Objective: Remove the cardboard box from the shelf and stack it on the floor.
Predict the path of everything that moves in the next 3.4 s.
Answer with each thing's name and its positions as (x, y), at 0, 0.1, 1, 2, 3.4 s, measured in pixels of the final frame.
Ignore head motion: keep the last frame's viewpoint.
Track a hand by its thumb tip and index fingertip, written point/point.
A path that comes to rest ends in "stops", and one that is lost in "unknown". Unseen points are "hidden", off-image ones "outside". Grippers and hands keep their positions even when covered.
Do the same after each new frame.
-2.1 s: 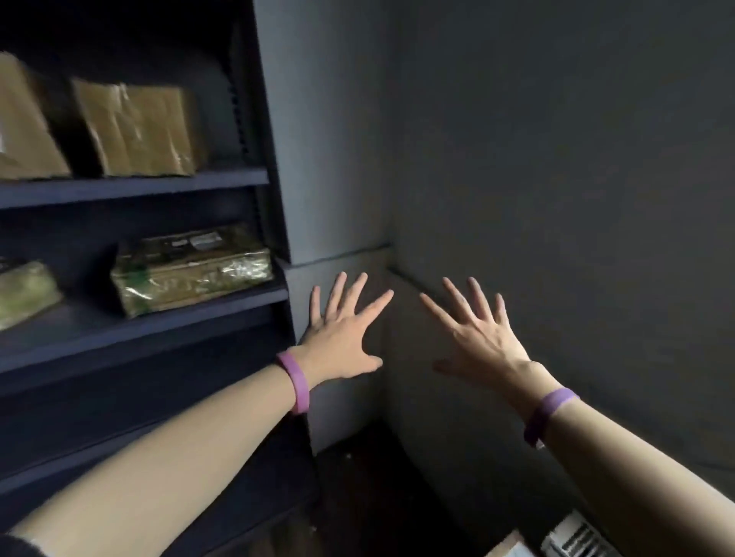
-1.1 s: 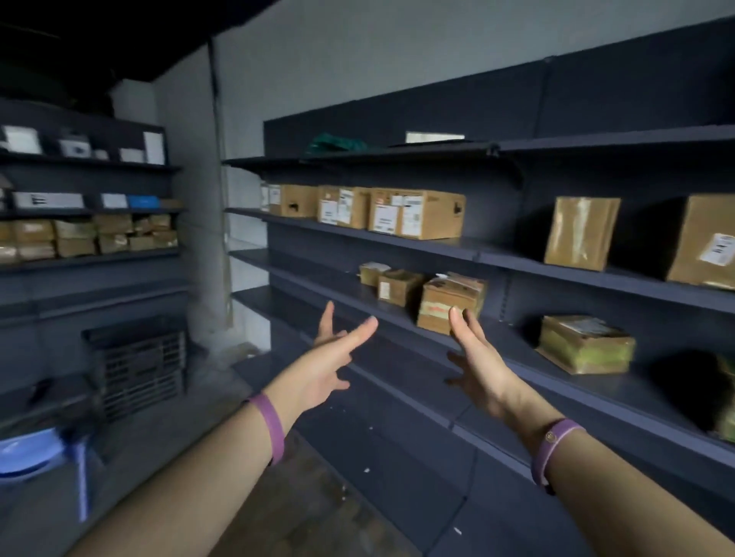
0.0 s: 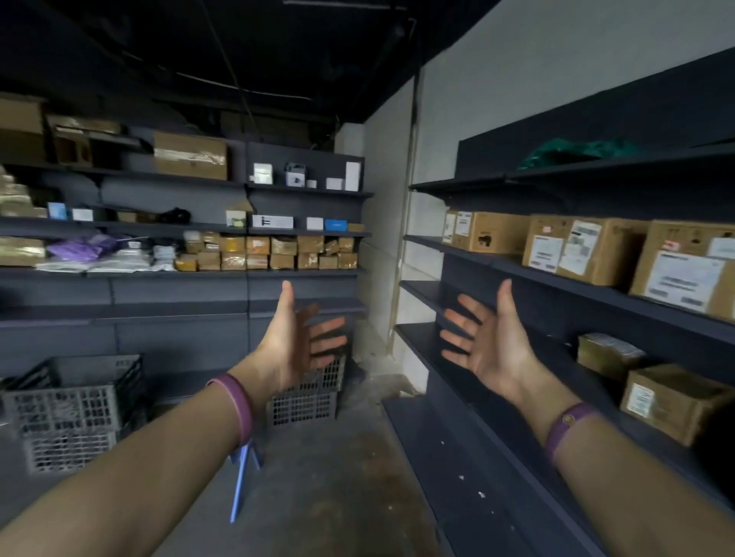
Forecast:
left hand: (290, 283)/(322, 303) (292, 279)/(320, 298) (298, 245)/(316, 255) (359, 227)/(369, 235) (446, 218)/(456, 223)
right hand: (502, 280)/(454, 294) (482, 270)/(439, 285) (384, 242)/(368, 253) (406, 226)/(394, 234) (478, 224)/(489, 232)

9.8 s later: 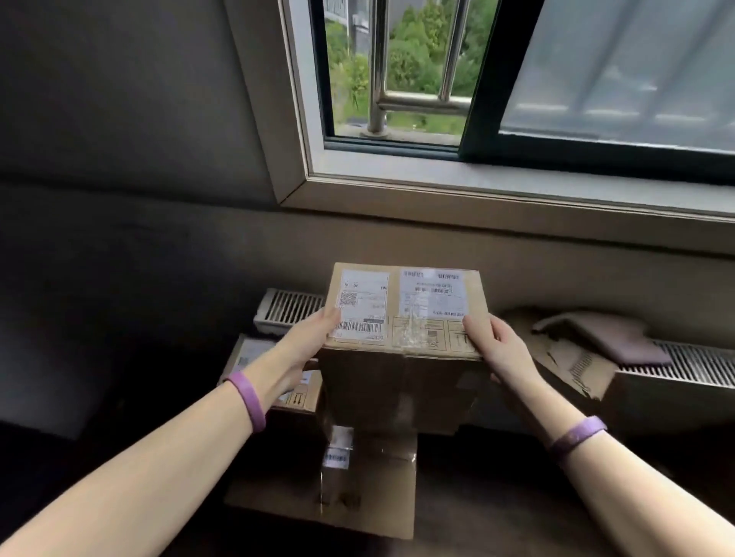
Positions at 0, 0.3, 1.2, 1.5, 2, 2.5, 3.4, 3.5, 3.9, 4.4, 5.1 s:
cardboard box with two white shipping labels: (404, 335) (394, 366) (376, 390) (375, 389) (375, 388) (364, 398) (364, 398) (364, 398) (364, 398) (364, 398) hidden
left hand: (340, 311)/(352, 310) (340, 360)/(348, 355) (341, 407)/(326, 372) (342, 407)/(326, 371) (328, 396)/(315, 371) (301, 365)/(295, 336) unknown
right hand: (461, 313)/(460, 315) (441, 368)/(439, 361) (416, 406)/(423, 392) (414, 407)/(424, 393) (415, 400)/(422, 387) (378, 358)/(398, 335) outside unknown

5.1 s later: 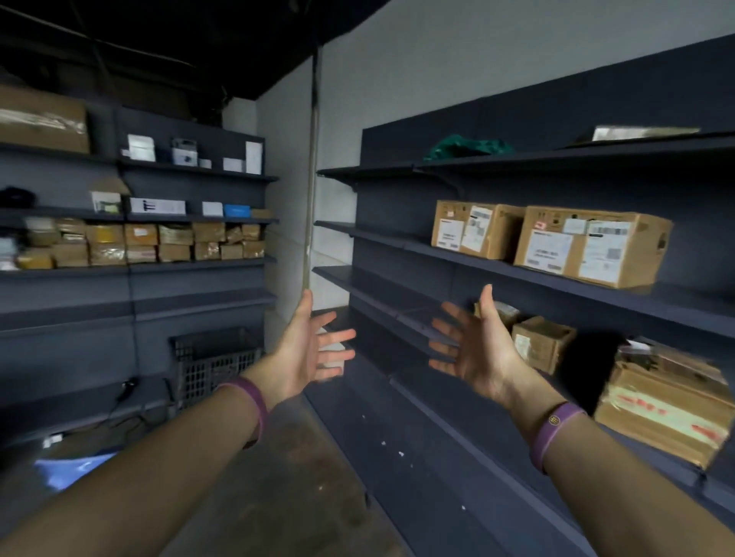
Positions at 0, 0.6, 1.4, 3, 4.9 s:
cardboard box with small red sticker and tilted label: (474, 230) (474, 230) (474, 230) (418, 239) hidden
left hand: (306, 291)/(336, 312) (344, 241)/(362, 259) (404, 225)/(419, 234) (383, 230)/(396, 235) unknown
right hand: (482, 286)/(437, 302) (458, 240)/(433, 252) (505, 229)/(509, 236) (441, 230)/(436, 234) unknown

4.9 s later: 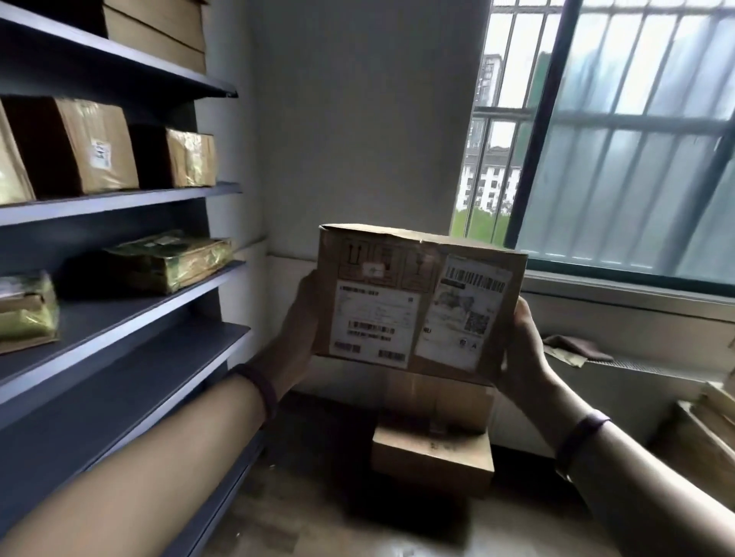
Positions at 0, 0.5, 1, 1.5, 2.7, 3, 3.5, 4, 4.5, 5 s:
cardboard box with small red sticker and tilted label: (416, 303) (433, 264) (441, 244) (422, 243) (419, 309) (417, 343) (414, 378) stops

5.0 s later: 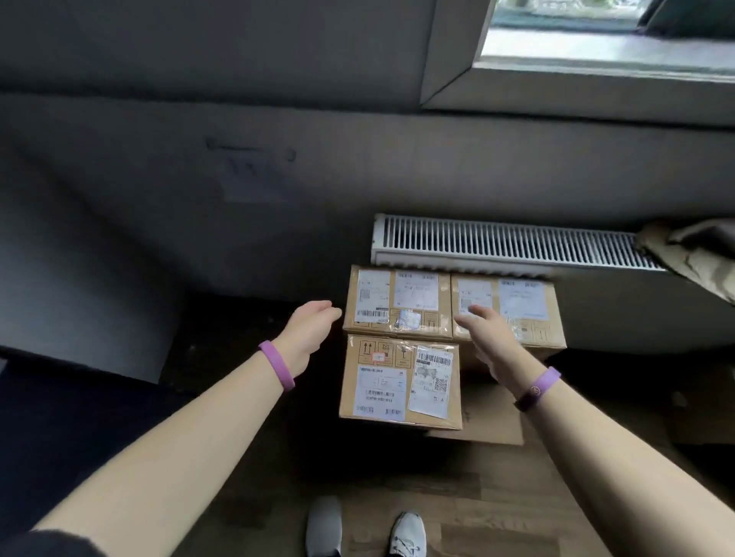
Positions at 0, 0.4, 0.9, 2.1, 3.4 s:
left hand: (338, 310)/(329, 299) (230, 137)/(234, 122) unknown
right hand: (453, 317)/(466, 307) (421, 125)/(437, 114) outside unknown

